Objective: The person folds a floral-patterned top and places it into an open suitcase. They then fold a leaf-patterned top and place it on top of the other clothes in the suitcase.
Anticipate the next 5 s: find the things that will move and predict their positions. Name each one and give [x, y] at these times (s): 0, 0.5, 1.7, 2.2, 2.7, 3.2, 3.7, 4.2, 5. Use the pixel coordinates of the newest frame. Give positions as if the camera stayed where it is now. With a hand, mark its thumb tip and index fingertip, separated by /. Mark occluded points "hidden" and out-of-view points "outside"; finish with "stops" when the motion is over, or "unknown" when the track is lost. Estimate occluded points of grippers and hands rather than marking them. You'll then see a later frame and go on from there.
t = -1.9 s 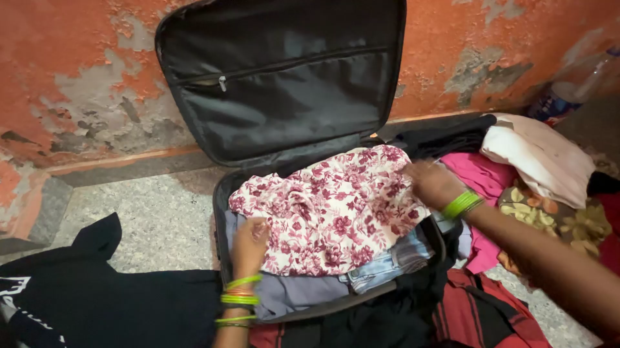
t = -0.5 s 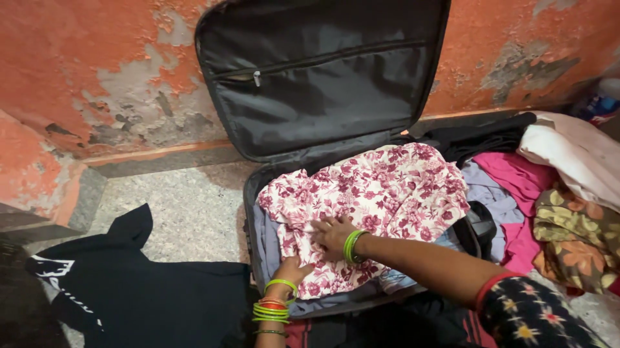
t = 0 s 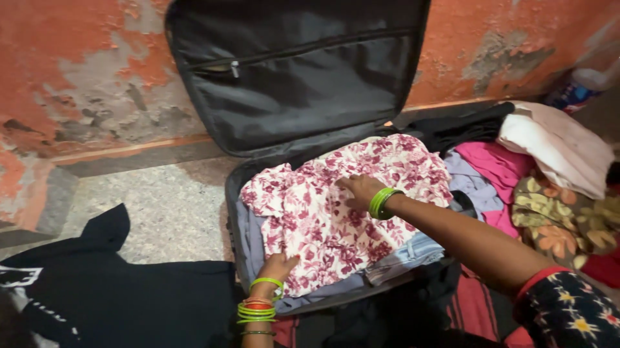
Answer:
white and maroon floral top: [339, 208] [335, 205] [341, 204] [343, 202] [342, 200] [346, 203] [345, 205] [345, 206] [354, 206]
left hand: [298, 259]/[290, 267] [296, 256]/[295, 260] [291, 265]/[297, 260] [302, 263]/[298, 262] [288, 228]/[278, 221] [271, 227]/[259, 229] [292, 233]/[279, 237] [259, 221]/[246, 221] [299, 218]/[302, 221]
right hand: [349, 202]/[340, 183] [390, 226]/[382, 220] [378, 216]/[373, 195] [335, 262]/[324, 247] [348, 267]/[326, 241] [324, 267]/[310, 264] [334, 279]/[318, 275] [341, 283]/[328, 279] [346, 300]/[327, 287]

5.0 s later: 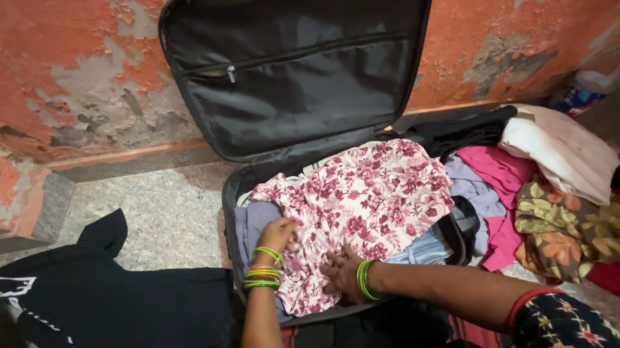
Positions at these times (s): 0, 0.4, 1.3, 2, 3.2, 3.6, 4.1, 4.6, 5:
white and maroon floral top: [351, 211] [353, 211] [345, 216] stops
left hand: [296, 224]/[299, 227] [297, 216]/[291, 216] [274, 208]/[269, 209] [292, 225]/[287, 225] [273, 221]/[267, 221] [279, 229]/[281, 234] [287, 238]/[291, 254] [295, 241]/[297, 248] [304, 243]/[310, 261]
right hand: [343, 308]/[324, 294] [347, 304]/[325, 293] [340, 300]/[325, 286] [310, 199]/[303, 186] [323, 235]/[307, 212] [315, 237]/[294, 215] [339, 213]/[343, 220] [325, 211]/[333, 215] [316, 214]/[328, 222]

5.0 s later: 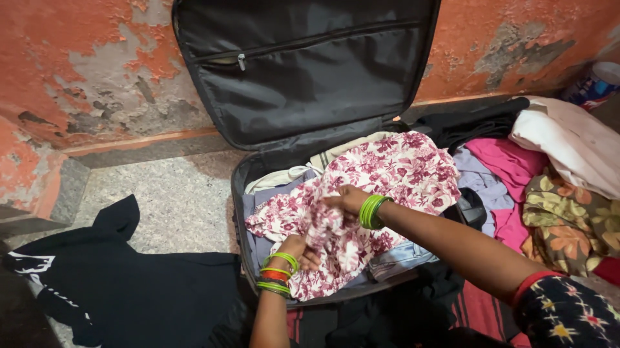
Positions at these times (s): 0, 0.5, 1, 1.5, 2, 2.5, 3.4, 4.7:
white and maroon floral top: [349, 208] [353, 212] [353, 209] [350, 206] [355, 204] [344, 201] [342, 197] [355, 194]
left hand: [311, 231]/[316, 249] [258, 204]/[262, 193] [265, 204]/[245, 184] [285, 249]/[279, 236] [285, 212]/[259, 193] [242, 194]/[241, 192] [333, 235]/[325, 215] [328, 223]/[320, 211]
right hand: [323, 201]/[335, 210] [314, 184]/[310, 184] [306, 195]/[305, 170] [335, 247]/[335, 241] [330, 281]/[315, 259] [319, 294]/[287, 275] [397, 218]/[384, 194] [475, 156]/[472, 148]

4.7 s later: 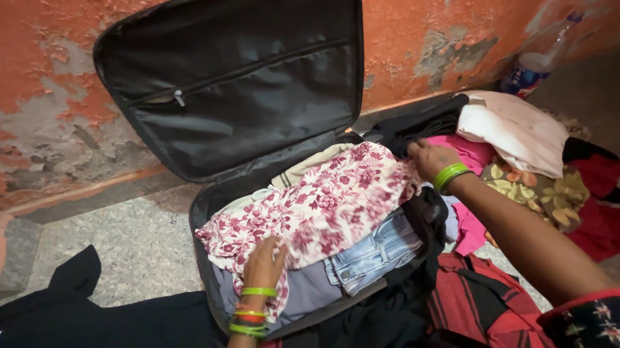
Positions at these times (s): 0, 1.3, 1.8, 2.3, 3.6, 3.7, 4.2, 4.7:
left hand: [287, 249]/[278, 237] [247, 276]/[264, 266] [286, 253]/[286, 243] [283, 226]/[274, 219] [281, 229]/[268, 215] [281, 228]/[269, 214] [265, 229]/[261, 225] [256, 228]/[250, 226]
right hand: [417, 160]/[413, 153] [372, 226]/[369, 220] [386, 212]/[391, 203] [355, 179]/[355, 173] [301, 200]/[295, 194] [301, 193]/[297, 187] [296, 206]/[285, 196] [300, 193]/[297, 186]

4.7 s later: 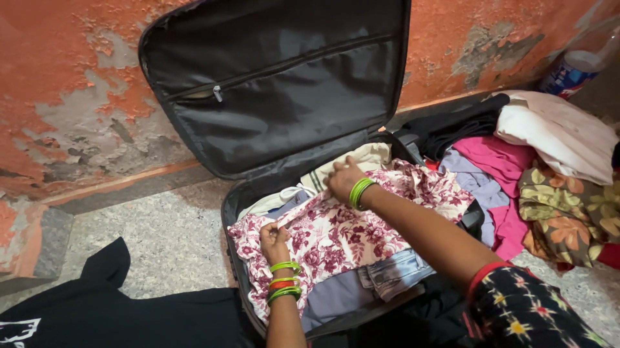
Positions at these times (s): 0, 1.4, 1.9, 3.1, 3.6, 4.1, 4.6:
white and maroon floral top: [341, 227] [339, 225] [334, 227] [318, 240] [302, 245] [302, 244] [308, 244]
left hand: [283, 228]/[277, 226] [301, 253]/[304, 243] [304, 248]/[306, 239] [305, 240]/[307, 229] [322, 248]/[312, 229] [319, 255]/[319, 247] [256, 259]/[254, 252]
right hand: [332, 194]/[328, 187] [435, 164]/[446, 154] [412, 178]/[428, 168] [360, 203]/[356, 184] [371, 247]/[356, 217] [390, 245]/[365, 219] [377, 200]/[383, 203]

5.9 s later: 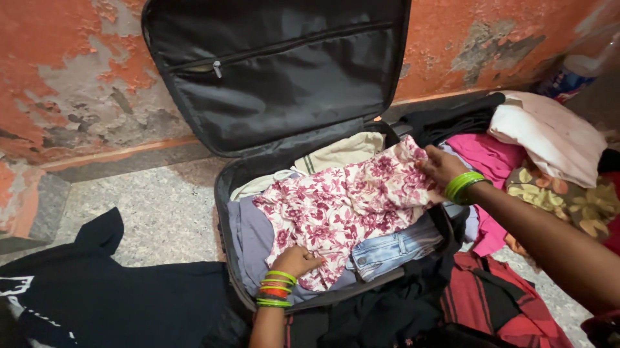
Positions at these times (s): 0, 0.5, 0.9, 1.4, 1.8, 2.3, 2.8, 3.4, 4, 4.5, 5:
left hand: [320, 262]/[307, 267] [312, 246]/[305, 242] [309, 242]/[305, 234] [289, 226]/[289, 217] [300, 242]/[287, 244] [305, 245]/[307, 245] [288, 224]/[283, 218] [297, 222]/[290, 212] [297, 222]/[303, 230] [306, 232]/[308, 227] [285, 230]/[285, 215]
right hand: [415, 164]/[426, 167] [415, 182]/[426, 176] [418, 172]/[424, 150] [352, 264]/[340, 246] [343, 270]/[336, 242] [340, 272]/[338, 242] [365, 283]/[347, 270] [354, 298]/[339, 282] [340, 247]/[341, 240] [343, 244]/[336, 222] [335, 211]/[325, 199]

